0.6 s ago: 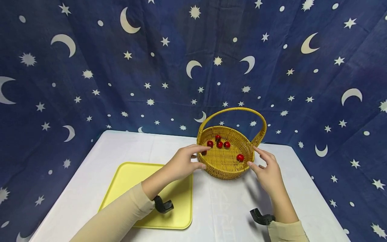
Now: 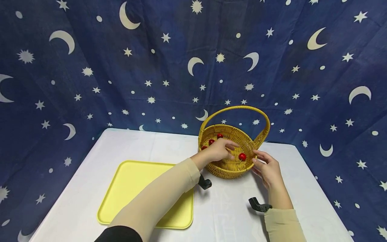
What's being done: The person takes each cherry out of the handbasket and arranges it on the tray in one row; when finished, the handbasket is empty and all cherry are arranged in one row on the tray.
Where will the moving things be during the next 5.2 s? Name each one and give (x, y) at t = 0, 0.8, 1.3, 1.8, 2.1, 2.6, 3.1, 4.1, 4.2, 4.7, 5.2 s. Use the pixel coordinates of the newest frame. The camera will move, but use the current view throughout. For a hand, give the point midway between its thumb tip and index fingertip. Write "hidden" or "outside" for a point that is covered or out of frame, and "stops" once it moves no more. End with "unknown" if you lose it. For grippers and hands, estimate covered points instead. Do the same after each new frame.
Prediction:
red cherry: (242, 157) (241, 162) (237, 158) (209, 154) (187, 166) (183, 176) stops
red cherry: (204, 149) (204, 149) (204, 149) (204, 149) (204, 149) (204, 149) (204, 149) hidden hidden hidden (223, 151)
left hand: (239, 154) (243, 167) (241, 160) (213, 156) (191, 169) (187, 179) (190, 168) (227, 149) (226, 149) (221, 156) (228, 153)

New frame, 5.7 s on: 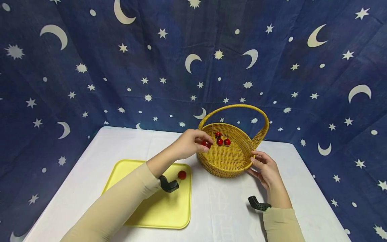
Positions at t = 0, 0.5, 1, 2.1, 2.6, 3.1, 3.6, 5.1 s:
red cherry: (206, 144) (170, 158) (170, 173) stops
red cherry: (209, 141) (209, 141) (209, 141) (209, 141) (213, 147) (217, 152) (220, 156) (159, 172)
left hand: (212, 147) (173, 160) (172, 175) (194, 161) (227, 146) (221, 143) (222, 158) (162, 176)

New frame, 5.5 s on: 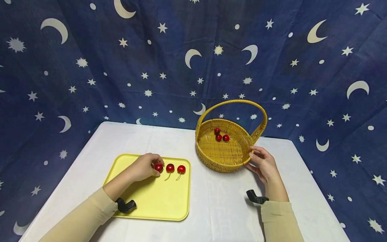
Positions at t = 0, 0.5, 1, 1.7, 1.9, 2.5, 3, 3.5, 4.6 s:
red cherry: (219, 138) (219, 138) (219, 138) (219, 138) (221, 137) (223, 138) (227, 163) (227, 163) (184, 143)
left hand: (163, 172) (160, 168) (191, 157) (228, 142) (226, 140) (225, 142) (232, 157) (229, 166) (187, 145)

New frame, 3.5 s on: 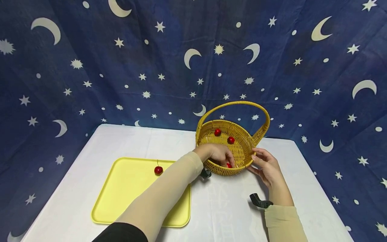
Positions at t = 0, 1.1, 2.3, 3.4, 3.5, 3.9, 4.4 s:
red cherry: (229, 165) (184, 146) (146, 170) hidden hidden (146, 170) (146, 170)
left hand: (231, 168) (188, 149) (149, 172) (197, 156) (207, 153) (231, 145) (236, 141)

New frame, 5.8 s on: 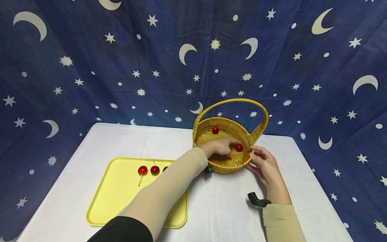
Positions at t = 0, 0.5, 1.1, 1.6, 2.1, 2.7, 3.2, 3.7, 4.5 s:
red cherry: (239, 147) (238, 150) (230, 144) (167, 152) (131, 167) stops
left hand: (238, 150) (239, 151) (234, 147) (171, 155) (133, 171) (133, 174) (132, 171) (160, 164) (224, 140)

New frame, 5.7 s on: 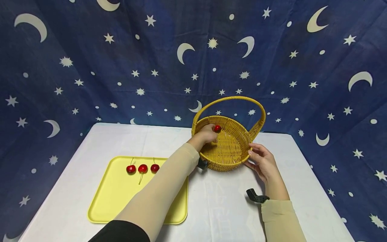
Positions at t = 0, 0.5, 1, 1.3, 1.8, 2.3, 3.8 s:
red cherry: (217, 128) (220, 129) (221, 129) (220, 129) (226, 140) (226, 144) (119, 168)
left hand: (217, 134) (220, 134) (220, 129) (222, 129) (226, 139) (230, 150) (123, 169)

